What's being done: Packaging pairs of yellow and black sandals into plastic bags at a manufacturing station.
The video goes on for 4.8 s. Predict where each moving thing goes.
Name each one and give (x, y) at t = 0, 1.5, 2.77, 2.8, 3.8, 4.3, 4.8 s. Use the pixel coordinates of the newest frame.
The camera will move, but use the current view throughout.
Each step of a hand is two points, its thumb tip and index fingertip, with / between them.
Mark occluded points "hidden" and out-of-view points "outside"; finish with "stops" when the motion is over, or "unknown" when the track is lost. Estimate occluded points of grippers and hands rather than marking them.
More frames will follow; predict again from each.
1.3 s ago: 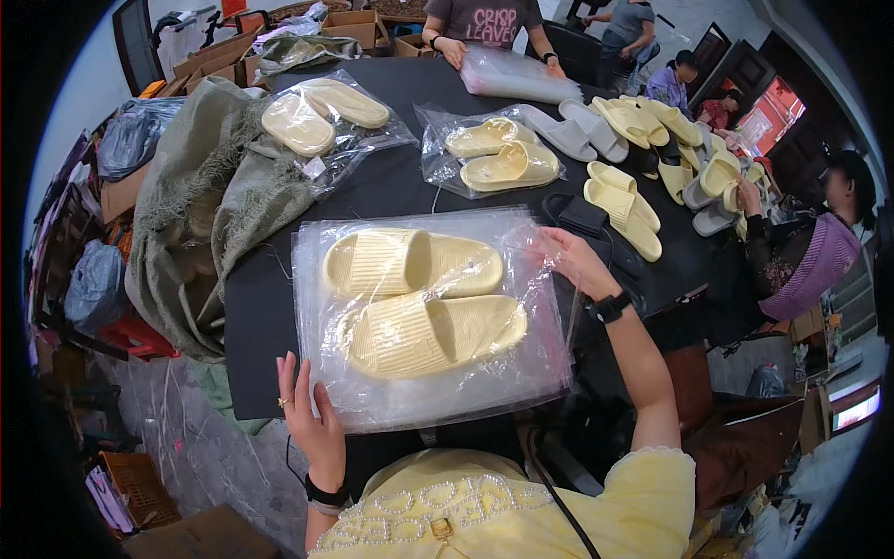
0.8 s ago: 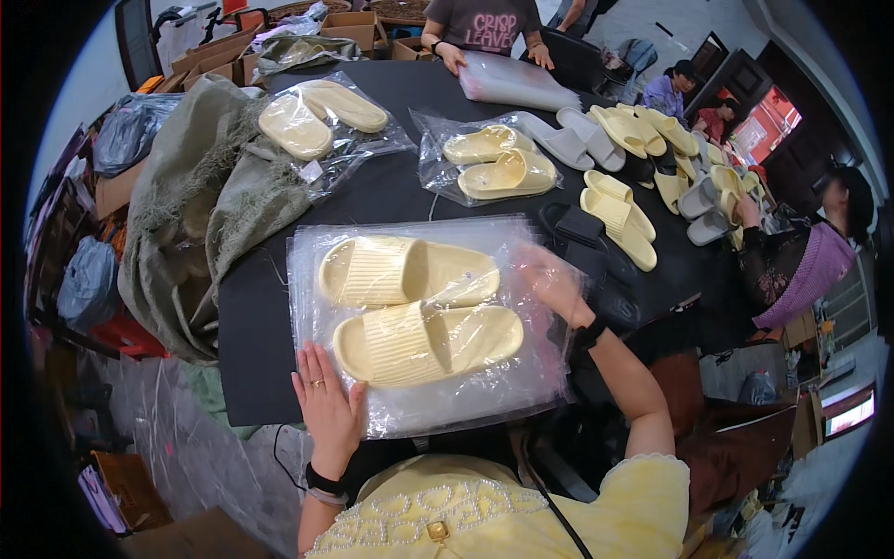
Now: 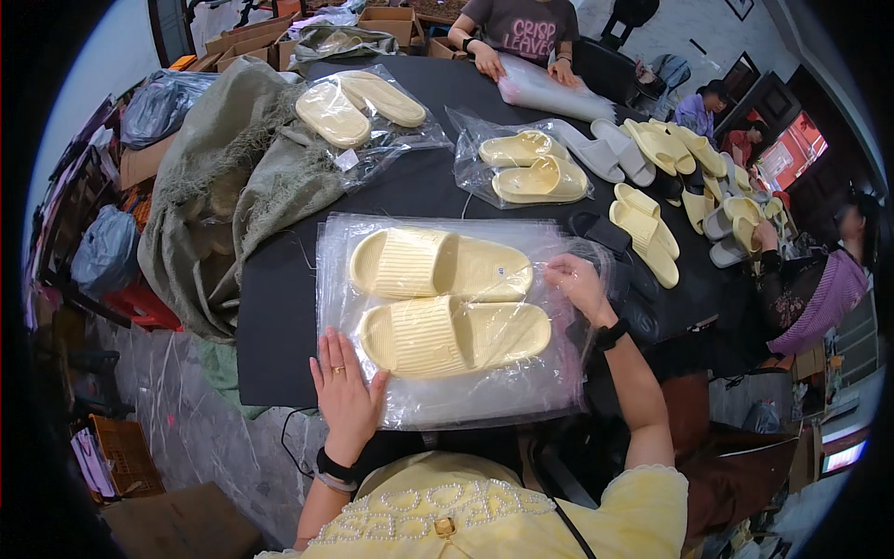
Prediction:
left hand: (383, 372)/(340, 337) (381, 369)/(337, 334) (381, 371)/(338, 335) (381, 371)/(338, 335) (394, 371)/(346, 338) (391, 371)/(344, 337) (367, 378)/(367, 358)
right hand: (546, 271)/(546, 266) (558, 376)/(565, 396) (569, 371)/(562, 376) (568, 367)/(561, 372) (644, 312)/(642, 308) (416, 522)/(354, 491) (121, 301)/(124, 314)

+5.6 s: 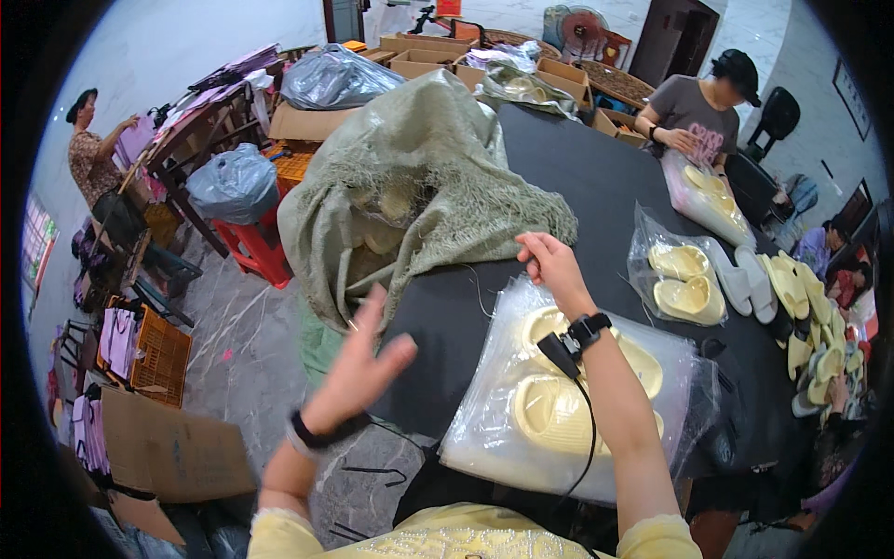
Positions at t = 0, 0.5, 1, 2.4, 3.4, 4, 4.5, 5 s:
green woven sack: (412, 196) (407, 196) (406, 182) (503, 183) (497, 157) (600, 163) (632, 170) (686, 187)
left hand: (411, 348)/(379, 295) (304, 237)/(294, 226) (295, 109)/(311, 105) (271, 293)/(288, 288) (673, 143)/(666, 121) (755, 266)/(760, 253) (686, 289)/(707, 218) (653, 252)/(600, 170)
right hand: (530, 237)/(518, 242) (505, 267)/(499, 272) (504, 194)/(489, 224) (637, 135)/(636, 113) (755, 215)/(736, 209) (767, 208)/(754, 214) (805, 172)/(799, 165) unknown

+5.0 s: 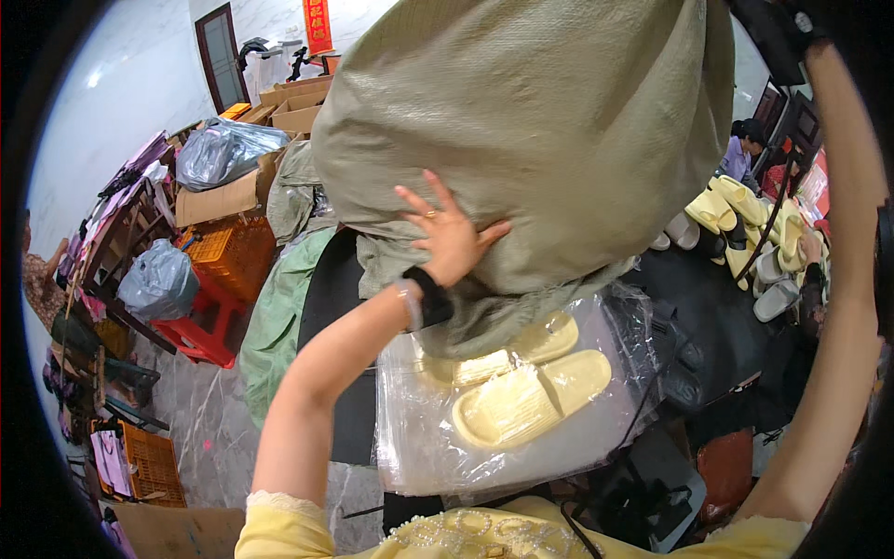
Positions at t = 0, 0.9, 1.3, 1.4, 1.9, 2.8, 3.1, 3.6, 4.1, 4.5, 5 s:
green woven sack: (524, 154) (521, 149) (541, 172) (531, 166) (585, 166) (548, 181) (551, 178) (519, 154) (472, 137) (437, 178) (419, 166)
black table mat: (342, 286) (346, 318) (355, 307) (356, 391) stops
left hand: (511, 230)/(427, 173) (332, 263)/(337, 250) (337, 250)/(325, 236) (346, 205)/(325, 196) (398, 80)/(380, 92) (450, 39)/(461, 62) (611, 142)/(579, 107) outside (183, 54)/(196, 57) (277, 82)/(289, 85) (235, 69)/(249, 74)

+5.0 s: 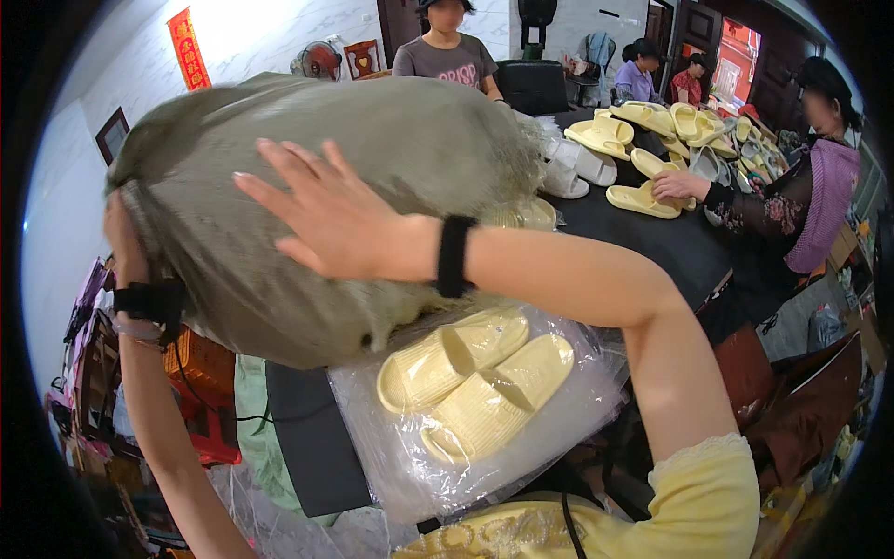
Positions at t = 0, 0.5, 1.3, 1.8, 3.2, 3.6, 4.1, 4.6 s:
green woven sack: (321, 210) (315, 238) (289, 266) (285, 262) (253, 256) (252, 276) (270, 299) (270, 299)
bagged yellow sandals: hidden hidden (406, 196) (441, 212) (521, 158) (527, 177) stops
left hand: (133, 186)/(147, 185) (187, 272)/(187, 282) (246, 137)/(250, 135) (197, 186)/(200, 178) (287, 296)/(260, 263) (279, 308)/(253, 276) (435, 469)/(398, 445) (413, 466)/(390, 438)
right hand: (298, 245)/(263, 173) (430, 217)/(460, 143) (284, 230)/(279, 191) (439, 228)/(444, 185) (517, 163)/(514, 170) (560, 248)/(567, 223) (634, 321)/(625, 306) (651, 336)/(622, 351)

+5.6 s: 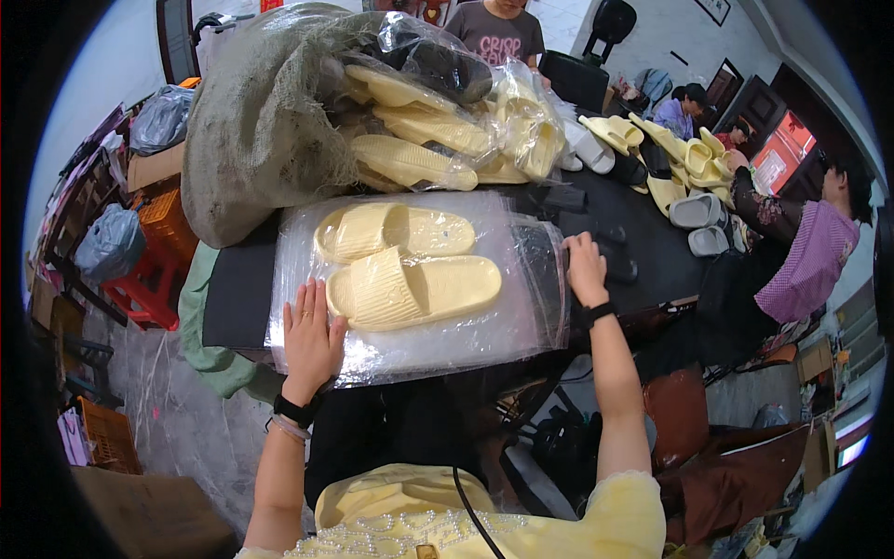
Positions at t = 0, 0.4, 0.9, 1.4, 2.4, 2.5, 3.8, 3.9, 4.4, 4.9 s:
pair of yellow ribbed sandals: (405, 261) (405, 261) (396, 262) (422, 266) (350, 303) (368, 266) (577, 243) (579, 235) (577, 223) (577, 223)
left hand: (340, 318)/(318, 285) (342, 317)/(319, 283) (356, 331)/(327, 295) (362, 330)/(326, 293) (369, 363)/(350, 321) (391, 360)/(356, 315) (384, 359)/(335, 313) (388, 354)/(340, 306) (374, 354)/(329, 306) (345, 361)/(339, 300)
right hand: (572, 256)/(567, 247) (538, 290)/(540, 264) (453, 283)/(434, 247) (441, 272)/(440, 262) (356, 306)/(350, 293) (366, 270)/(360, 255) (581, 243)/(583, 228) (602, 235)/(600, 210) (391, 226)/(373, 227) (401, 230)/(383, 235)

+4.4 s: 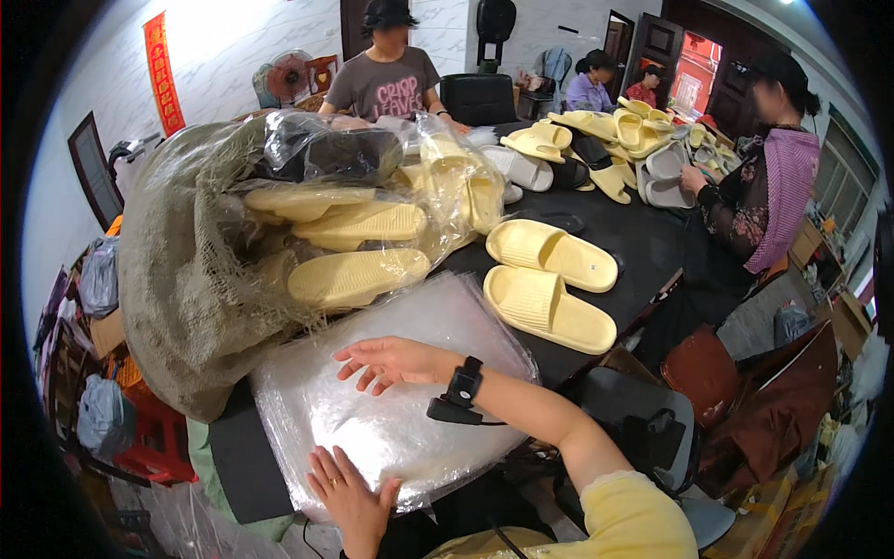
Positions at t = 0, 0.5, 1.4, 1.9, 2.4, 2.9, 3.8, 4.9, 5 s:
green woven sack: (203, 259) (203, 259) (176, 265) (192, 257) (180, 256) stops
bagged black sandals: (332, 151) (332, 151) (332, 151) (332, 151) (332, 151) (333, 157) (455, 330) (368, 409) (368, 410)
left hand: (398, 479)/(334, 452) (375, 501)/(341, 450) (203, 357)/(199, 332) (239, 337)/(238, 316) (273, 237)/(249, 201) (298, 136)/(286, 147) (371, 470)/(390, 481) outside outside
right hand: (357, 360)/(340, 362) (368, 352)/(353, 360) (375, 347)/(360, 355) (365, 346)/(350, 356) (370, 350)/(353, 358) (365, 351)/(349, 361) (399, 304)/(381, 314) (399, 380)/(366, 345) (399, 378)/(368, 342)

